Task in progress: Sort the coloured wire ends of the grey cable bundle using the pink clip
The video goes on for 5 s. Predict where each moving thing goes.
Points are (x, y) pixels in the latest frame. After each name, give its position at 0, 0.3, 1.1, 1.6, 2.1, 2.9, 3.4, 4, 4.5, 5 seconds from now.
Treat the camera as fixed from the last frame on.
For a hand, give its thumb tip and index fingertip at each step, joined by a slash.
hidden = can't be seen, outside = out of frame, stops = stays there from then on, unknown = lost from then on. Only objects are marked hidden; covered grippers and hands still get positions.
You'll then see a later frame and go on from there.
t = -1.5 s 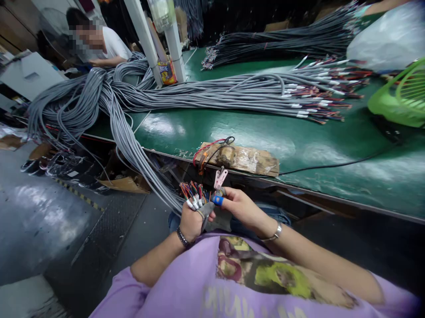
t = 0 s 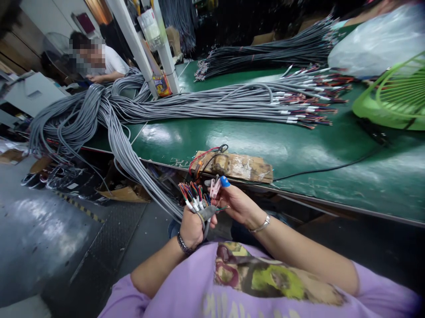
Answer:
left hand: (215, 204)/(214, 216) (212, 209)/(212, 219) (214, 204)/(212, 212) (210, 209)/(210, 217) (213, 214)/(213, 223) (213, 205)/(213, 210) (215, 205)/(213, 213) (210, 204)/(210, 209) (213, 203)/(212, 211) (217, 214)/(215, 219)
right hand: (219, 177)/(211, 186) (220, 177)/(213, 187) (221, 175)/(212, 185) (215, 204)/(218, 208) (210, 209)/(216, 213) (221, 180)/(212, 193) (221, 176)/(207, 186) (218, 181)/(217, 191) (219, 175)/(212, 188) (213, 205)/(216, 206)

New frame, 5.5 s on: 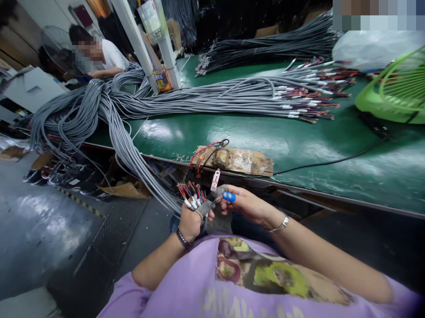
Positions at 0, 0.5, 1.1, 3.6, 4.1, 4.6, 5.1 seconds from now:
left hand: (211, 200)/(211, 208) (213, 205)/(214, 211) (203, 197)/(204, 205) (208, 202)/(210, 211) (209, 204)/(210, 211) (208, 197)/(209, 204) (214, 195)/(214, 202)
right hand: (220, 196)/(218, 198) (209, 198)/(214, 203) (221, 186)/(221, 194) (216, 205)/(215, 203) (210, 201)/(217, 204) (224, 176)/(215, 187) (221, 169)/(212, 181)

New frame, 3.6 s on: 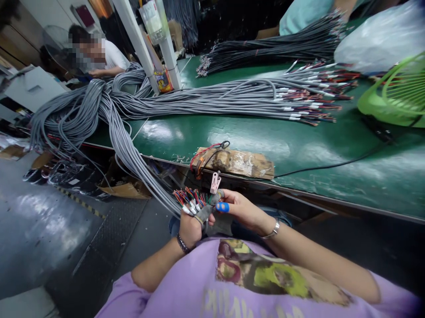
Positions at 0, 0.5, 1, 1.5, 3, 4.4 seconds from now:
left hand: (209, 205)/(210, 214) (210, 206)/(211, 214) (209, 200)/(210, 206) (215, 198)/(215, 205) (212, 199)/(212, 206) (207, 197)/(208, 202)
right hand: (217, 208)/(216, 206) (211, 204)/(218, 207) (225, 178)/(216, 190) (222, 172)/(213, 184) (225, 174)/(215, 185) (224, 175)/(216, 187)

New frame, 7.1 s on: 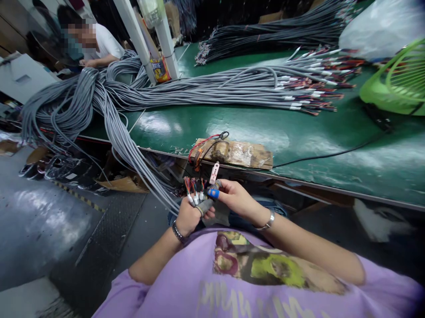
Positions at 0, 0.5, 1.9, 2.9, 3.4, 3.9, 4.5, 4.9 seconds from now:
left hand: (214, 200)/(210, 204) (203, 192)/(202, 199) (205, 193)/(204, 201) (211, 198)/(208, 205) (209, 196)/(206, 201) (215, 187)/(211, 192) (215, 189)/(212, 194) (214, 199)/(210, 204)
right hand: (208, 194)/(214, 195) (211, 193)/(216, 197) (205, 192)/(210, 194) (207, 183)/(215, 188) (220, 167)/(212, 177) (223, 163)/(211, 178) (223, 161)/(207, 175) (223, 161)/(213, 174)

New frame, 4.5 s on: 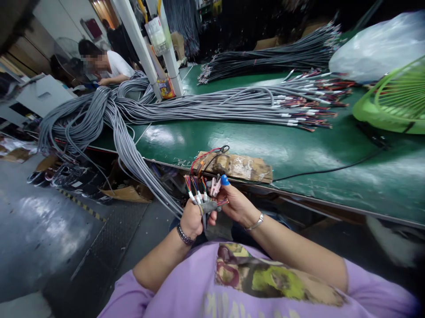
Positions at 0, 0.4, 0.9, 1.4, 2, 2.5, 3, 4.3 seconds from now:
left hand: (216, 201)/(213, 206) (215, 211)/(212, 216) (212, 204)/(211, 206) (214, 208)/(212, 211) (212, 204)/(210, 208) (213, 202)/(211, 207) (214, 211)/(210, 219) (214, 202)/(211, 209)
right hand: (223, 174)/(209, 187) (224, 174)/(214, 186) (217, 174)/(210, 183) (223, 172)/(212, 183) (217, 177)/(212, 185) (222, 175)/(214, 187) (212, 208)/(214, 210) (220, 174)/(213, 184)

